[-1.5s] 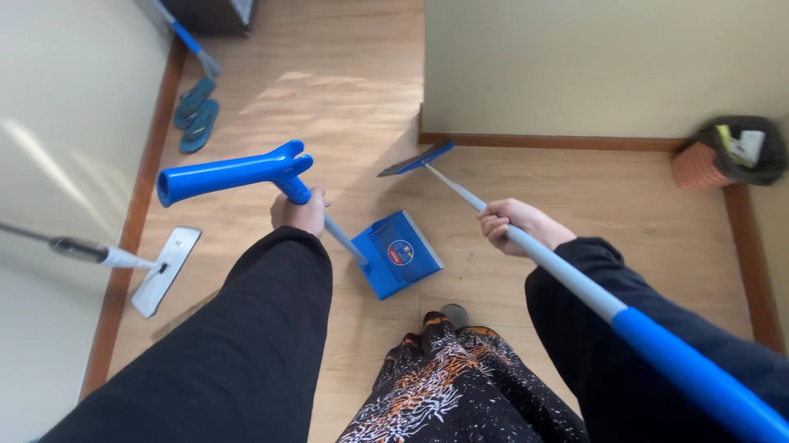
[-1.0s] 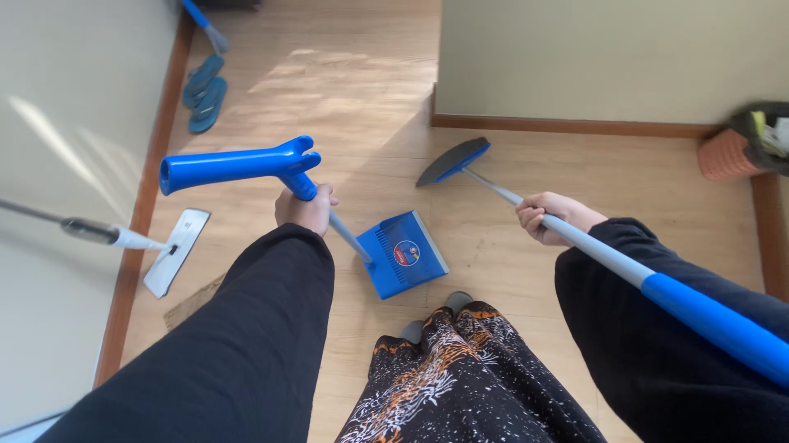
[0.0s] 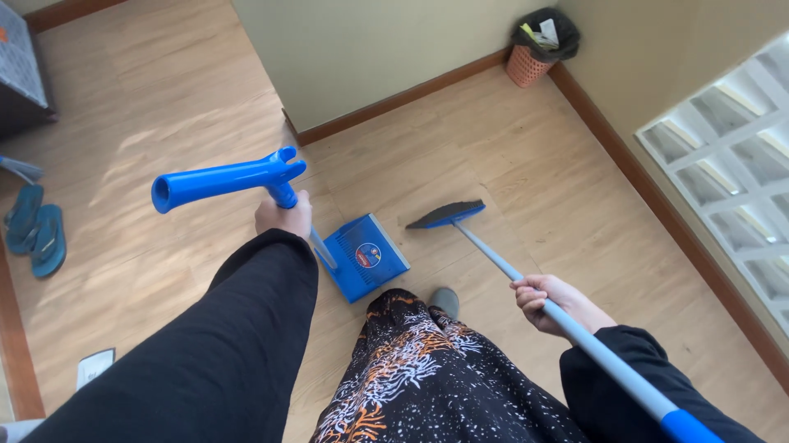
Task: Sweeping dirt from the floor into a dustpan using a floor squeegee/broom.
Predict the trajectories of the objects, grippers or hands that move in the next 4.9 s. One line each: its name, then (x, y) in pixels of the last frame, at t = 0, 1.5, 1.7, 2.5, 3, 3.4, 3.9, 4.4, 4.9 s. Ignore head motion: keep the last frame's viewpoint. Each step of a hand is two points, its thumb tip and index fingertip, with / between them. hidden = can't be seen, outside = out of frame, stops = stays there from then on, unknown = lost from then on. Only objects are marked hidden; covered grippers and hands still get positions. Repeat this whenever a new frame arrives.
blue long-handled dustpan: (354, 258) (376, 270) (377, 272) (422, 274) (470, 282) (441, 282) (417, 296) (404, 295) (400, 311)
blue and grey broom: (542, 304) (526, 316) (498, 329) (621, 362) outside (611, 419) (587, 385) (522, 384) (511, 405)
left hand: (304, 194)/(303, 207) (314, 230)/(313, 238) (313, 229)/(313, 237) (370, 207)/(368, 215) (418, 203)/(417, 213) (395, 200)/(393, 211) (376, 210)/(375, 219) (375, 219)/(372, 228) (364, 232)/(360, 237)
right hand: (519, 281)/(522, 285) (520, 317)/(522, 318) (489, 330)/(489, 327) (618, 364)/(615, 359) outside (614, 431)/(612, 440) (591, 401)/(590, 410) (520, 392)/(521, 396) (508, 417)/(501, 399)

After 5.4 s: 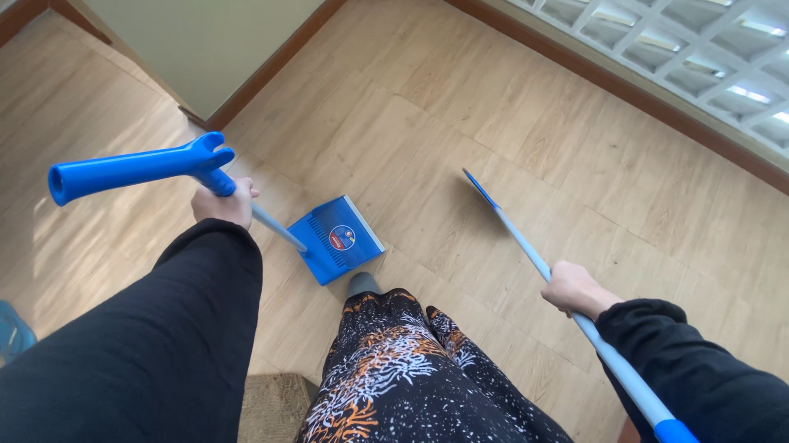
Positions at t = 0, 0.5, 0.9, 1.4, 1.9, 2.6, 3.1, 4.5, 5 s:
blue long-handled dustpan: (327, 241) (336, 279) (334, 289) (379, 247) (380, 225) (334, 199) (340, 111) outside outside
blue and grey broom: (551, 278) (467, 341) (465, 316) (566, 268) (531, 259) (504, 200) (538, 102) outside outside
left hand: (247, 183)/(252, 191) (258, 215)/(263, 224) (252, 222)/(258, 231) (318, 181)/(318, 188) (333, 163)/(328, 174) (262, 129)/(261, 143) (277, 29)/(275, 51) outside outside
right hand: (555, 290)/(556, 294) (467, 350)/(469, 345) (460, 327)/(456, 318) (565, 277)/(567, 282) (509, 249)/(513, 260) (465, 203)/(467, 205) (505, 100)/(506, 104) outside outside

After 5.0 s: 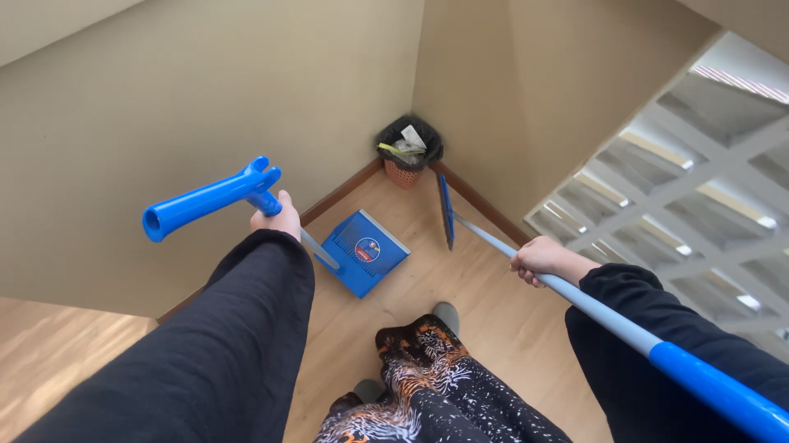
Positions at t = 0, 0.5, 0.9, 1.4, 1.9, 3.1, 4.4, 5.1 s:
blue long-handled dustpan: (355, 256) (363, 222) (371, 213) (366, 218) (350, 250) (348, 304) (341, 236) (363, 169)
blue and grey broom: (545, 277) (548, 213) (547, 214) (549, 241) (540, 281) (517, 277) (546, 272) (575, 224)
left hand: (283, 194)/(283, 205) (290, 166)/(288, 179) (294, 159)/(294, 173) (292, 154)/(294, 170) (285, 184)/(284, 197) (263, 238)/(265, 227) (271, 193)/(268, 203) (292, 112)/(288, 124)
right hand: (515, 265)/(515, 268) (517, 210)/(520, 211) (516, 215)/(519, 216) (516, 238)/(517, 241) (514, 282)/(517, 283) (488, 282)/(494, 283) (514, 273)/(518, 275) (534, 222)/(535, 227)

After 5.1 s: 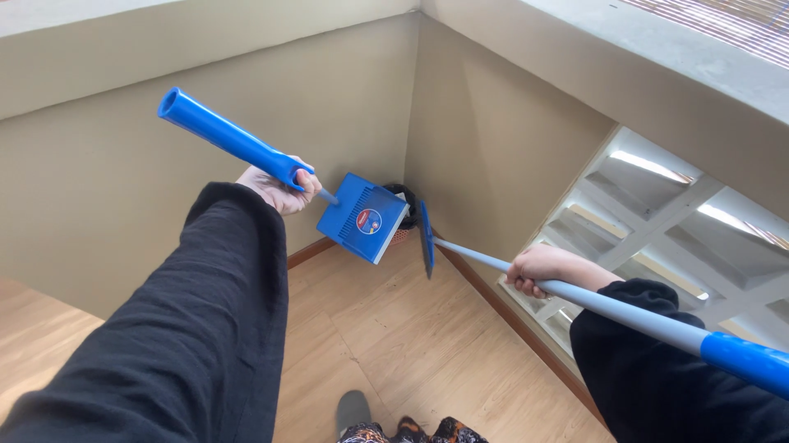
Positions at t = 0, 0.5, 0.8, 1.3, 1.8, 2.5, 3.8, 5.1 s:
blue long-handled dustpan: (356, 215) (381, 190) (380, 195) (364, 211) (334, 234) (334, 264) (340, 254) (327, 231)
blue and grey broom: (545, 284) (539, 305) (537, 306) (527, 311) (519, 299) (519, 276) (522, 300) (528, 301)
left hand: (300, 160)/(294, 169) (336, 156)/(336, 164) (343, 154)/(333, 164) (328, 163)/(325, 174) (290, 188)/(290, 195) (286, 215)/(290, 227) (306, 192)/(307, 197) (281, 165)/(283, 172)
right hand: (509, 280)/(509, 284) (506, 296)/(505, 304) (506, 297)/(505, 304) (495, 293)/(501, 296) (487, 296)/(490, 299) (492, 269)/(492, 276) (490, 294)/(492, 297) (498, 299)/(501, 302)

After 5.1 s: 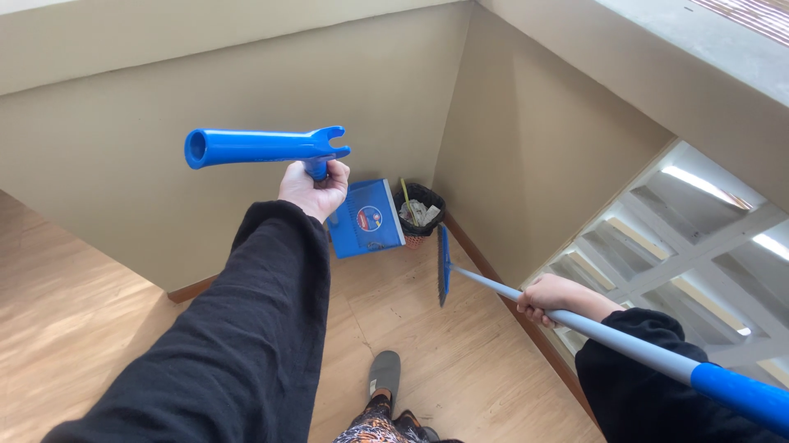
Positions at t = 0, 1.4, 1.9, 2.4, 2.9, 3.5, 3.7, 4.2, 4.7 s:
blue long-handled dustpan: (356, 219) (417, 172) (413, 170) (435, 154) (436, 156) (435, 159) (434, 152) (427, 157) (415, 168)
blue and grey broom: (551, 314) (569, 320) (549, 312) (548, 301) (550, 296) (552, 301) (556, 307) (557, 309) (553, 322)
left hand: (319, 148)/(321, 155) (413, 187)/(404, 192) (405, 230)/(404, 234) (410, 234)/(408, 234) (408, 235)/(406, 235) (408, 233)/(408, 229) (408, 217)/(403, 224) (399, 218)/(396, 216) (379, 218)/(378, 217)
right hand: (519, 308)/(522, 312) (531, 303)/(532, 306) (512, 295)/(514, 299) (513, 286)/(515, 290) (520, 285)/(524, 289) (522, 284)/(524, 289) (526, 290)/(529, 295) (527, 290)/(530, 296) (524, 306)/(527, 310)

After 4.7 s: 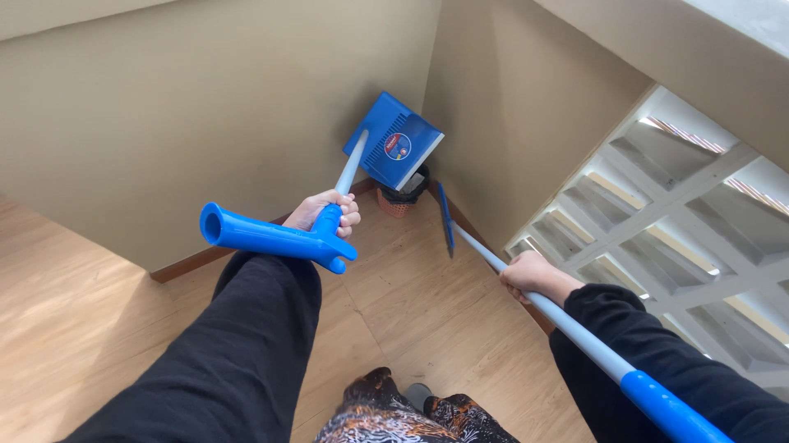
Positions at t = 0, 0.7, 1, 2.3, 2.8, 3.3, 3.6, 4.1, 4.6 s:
blue long-handled dustpan: (385, 141) (347, 186) (343, 219) (331, 270) (326, 286) (329, 294) (327, 291) (333, 284) (326, 294)
blue and grey broom: (533, 295) (516, 325) (520, 322) (477, 280) (473, 270) (451, 278) (463, 286) (455, 268) (422, 310)
left hand: (348, 197)/(347, 195) (307, 221)/(301, 226) (309, 229)/(304, 237) (268, 218)/(271, 221) (242, 242)/(246, 242) (260, 256)/(267, 255) (267, 252)/(274, 257) (270, 249)/(276, 255) (264, 251)/(268, 251)
right hand: (504, 280)/(507, 284) (493, 312)/(498, 315) (497, 306)/(502, 311) (484, 293)/(489, 288) (480, 279)/(482, 278) (461, 290)/(465, 286) (465, 293)/(465, 290) (461, 278)/(467, 277) (421, 319)/(421, 308)

